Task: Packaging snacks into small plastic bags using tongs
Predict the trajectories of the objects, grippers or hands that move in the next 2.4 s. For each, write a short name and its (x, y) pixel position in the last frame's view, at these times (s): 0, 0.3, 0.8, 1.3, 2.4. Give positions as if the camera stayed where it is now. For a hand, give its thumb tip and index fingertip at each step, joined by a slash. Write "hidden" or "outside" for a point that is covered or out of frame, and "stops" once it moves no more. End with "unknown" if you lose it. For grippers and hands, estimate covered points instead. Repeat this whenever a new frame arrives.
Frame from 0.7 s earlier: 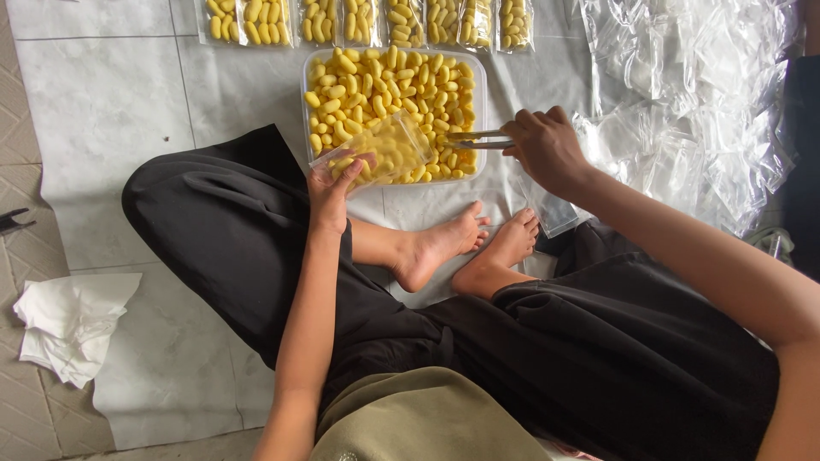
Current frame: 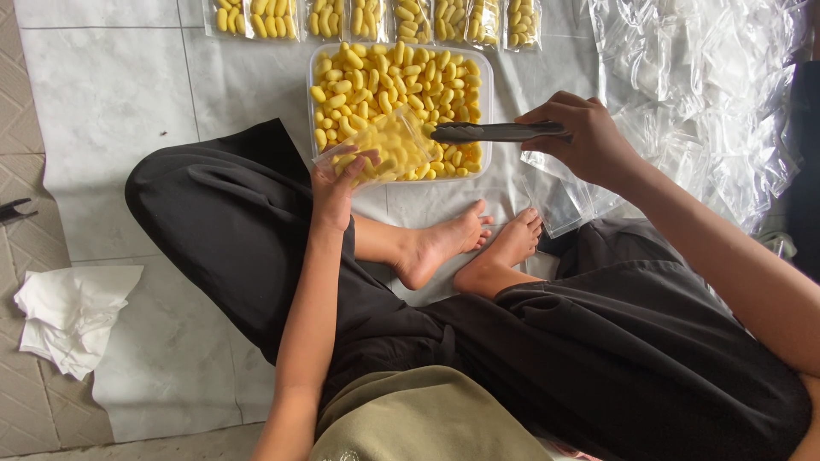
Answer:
metal tongs: (500, 132) (498, 150) (474, 183) (469, 178) (495, 117)
small clear plastic bag of yellow snacks: (375, 150) (383, 157) (402, 176) (408, 178) (375, 146)
left hand: (364, 156)/(356, 147) (366, 164)/(359, 152) (390, 181)/(390, 162) (395, 179)/(401, 164) (358, 159)/(356, 144)
right hand: (518, 146)/(520, 122) (525, 163)/(525, 146) (496, 189)/(496, 186) (488, 187)/(487, 170) (517, 116)/(516, 118)

